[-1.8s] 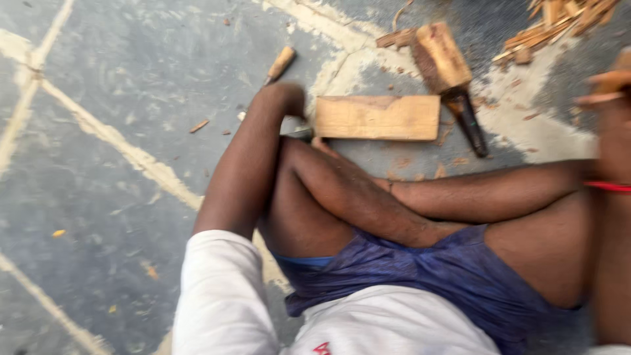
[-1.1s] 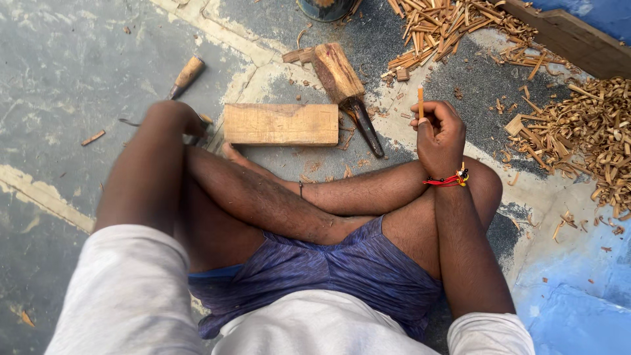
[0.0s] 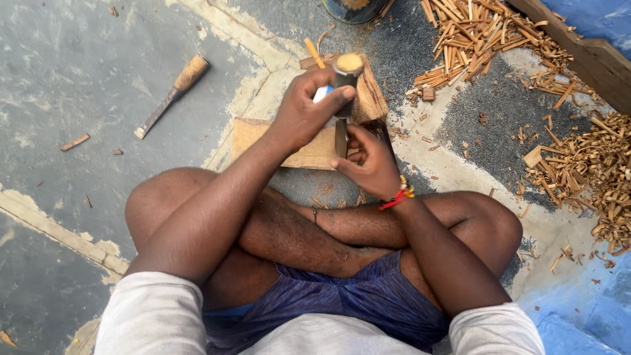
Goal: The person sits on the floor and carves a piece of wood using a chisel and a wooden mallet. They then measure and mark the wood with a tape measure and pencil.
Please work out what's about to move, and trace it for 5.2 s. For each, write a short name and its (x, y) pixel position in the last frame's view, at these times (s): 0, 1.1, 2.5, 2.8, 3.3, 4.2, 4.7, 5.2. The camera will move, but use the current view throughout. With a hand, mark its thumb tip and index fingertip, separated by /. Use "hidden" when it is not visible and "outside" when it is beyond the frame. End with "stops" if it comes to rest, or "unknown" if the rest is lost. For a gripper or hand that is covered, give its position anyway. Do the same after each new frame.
wide chisel with black handle: (343, 106) (391, 137) (376, 122) (376, 120) (363, 137) (373, 133) (366, 121) (353, 165)
orange pencil: (315, 55) (313, 78) (327, 97) (326, 95) (326, 94) (328, 101) (337, 104) (334, 103)
left hand: (351, 95)/(348, 101) (311, 111)/(312, 109) (321, 164)/(305, 121) (321, 162)/(308, 120) (322, 163)/(308, 119) (318, 157)/(316, 116) (319, 159)/(317, 115) (318, 151)/(321, 113)
right hand: (334, 156)/(339, 132) (350, 147)/(357, 128) (348, 124)/(343, 120) (347, 123)/(339, 120) (346, 134)/(341, 129) (349, 134)/(342, 128) (353, 131)/(347, 128) (350, 156)/(341, 139)

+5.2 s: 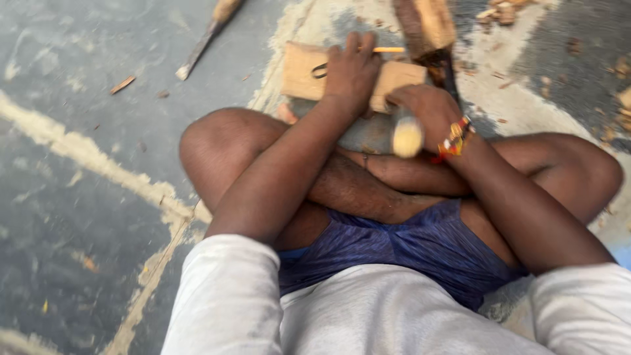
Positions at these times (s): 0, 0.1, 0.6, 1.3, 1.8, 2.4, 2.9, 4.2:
wide chisel with black handle: (404, 125) (401, 136) (407, 123) (412, 82) (397, 101) (393, 119) (415, 77) (457, 111)
left hand: (363, 107)/(371, 62) (365, 106)/(370, 61) (370, 105)/(364, 59) (367, 116)/(362, 63) (368, 103)/(366, 63) (371, 119)/(366, 64) stops
right hand: (401, 115)/(393, 94) (401, 128)/(390, 108) (409, 119)/(394, 103) (408, 89)/(398, 81) (407, 99)/(395, 95) (408, 108)/(391, 105) (408, 72)/(402, 64) (418, 110)/(410, 105)

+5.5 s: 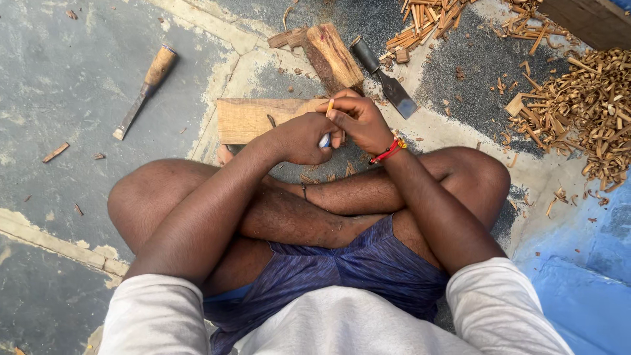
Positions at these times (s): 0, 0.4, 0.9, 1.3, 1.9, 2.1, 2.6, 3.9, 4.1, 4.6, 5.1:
orange pencil: (330, 106) (385, 76) (329, 110) (388, 70) (395, 82) (368, 100) (345, 107) (344, 104) (354, 95) (342, 119) (334, 129)
blue and white tape measure: (324, 141) (311, 118) (307, 128) (300, 95) (260, 92) (252, 103) (298, 119) stops
left hand: (327, 152)/(331, 146) (315, 132)/(324, 107) (321, 139)/(318, 89) (310, 97)/(303, 85) (260, 91)/(259, 88) (257, 106)/(258, 98) (282, 118)/(283, 108) (281, 119)/(283, 106) (281, 121)/(284, 106) (285, 125)/(285, 109) (288, 125)/(285, 109)
right hand: (334, 111)/(325, 110) (374, 82)/(369, 88) (311, 124)/(313, 116) (367, 79)/(369, 81) (382, 95)/(386, 100) (359, 113)/(363, 116) (338, 119)/(341, 119) (339, 110)/(342, 116) (343, 94)/(331, 109) (334, 109)/(326, 113) (316, 126)/(318, 125)

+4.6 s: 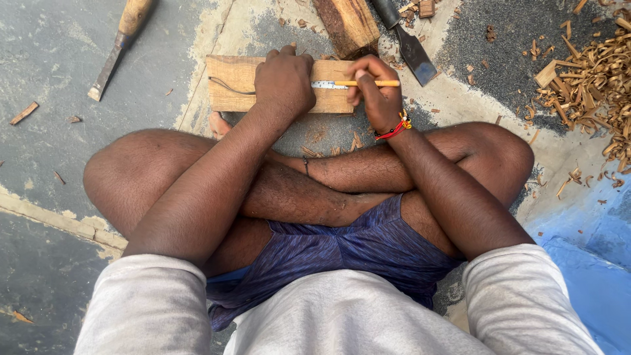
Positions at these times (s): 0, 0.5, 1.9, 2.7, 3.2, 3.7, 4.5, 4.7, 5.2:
orange pencil: (367, 83) (356, 93) (356, 94) (355, 94) (354, 94) (401, 69) (343, 70) stops
blue and white tape measure: (317, 85) (317, 85) (319, 86) (319, 86) (318, 86) (309, 105) (319, 141) stops
left hand: (302, 86)/(302, 68) (305, 87)/(302, 68) (308, 88)/(304, 69) (308, 88)/(304, 68) (305, 88)/(302, 69) (310, 86)/(308, 86) (320, 122)/(317, 123) (317, 120)/(319, 122) (318, 118)/(328, 120)
right hand: (359, 70)/(348, 75) (337, 90)/(339, 88) (336, 92)/(337, 90) (336, 92)/(336, 90) (334, 93)/(336, 93) (377, 47)/(372, 40) (322, 69)/(323, 63) (321, 66)/(322, 65) (323, 60)/(325, 61)

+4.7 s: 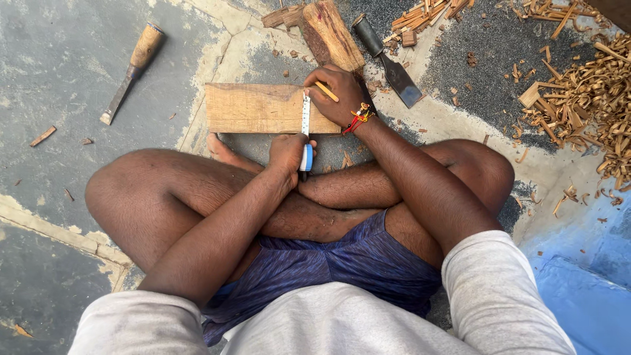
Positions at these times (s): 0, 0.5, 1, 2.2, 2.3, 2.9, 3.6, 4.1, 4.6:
left hand: (308, 138)/(310, 140) (309, 137)/(318, 138) stops
right hand: (310, 89)/(310, 88) (310, 84)/(313, 85) (305, 88)/(304, 84) (305, 84)/(308, 86) (305, 84)/(309, 86) (306, 85)/(311, 87) (306, 85)/(311, 88) (307, 85)/(311, 88) (318, 76)/(315, 68)

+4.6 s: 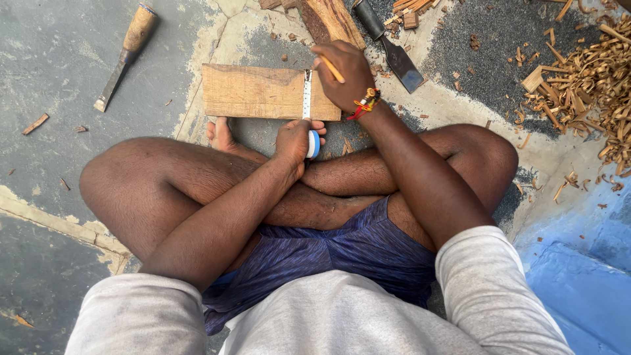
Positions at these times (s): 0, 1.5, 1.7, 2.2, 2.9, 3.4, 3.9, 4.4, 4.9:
orange pencil: (331, 68) (329, 86) (329, 87) (336, 87) (334, 93) (333, 102) (332, 115) (335, 123) (336, 84)
right hand: (319, 61)/(316, 53) (320, 81)/(319, 77) (319, 83)/(318, 77) (325, 84)/(326, 81) (323, 89)/(323, 83) (321, 100)/(323, 95) (322, 112)/(322, 105) (324, 122)/(324, 118) (324, 79)/(324, 76)

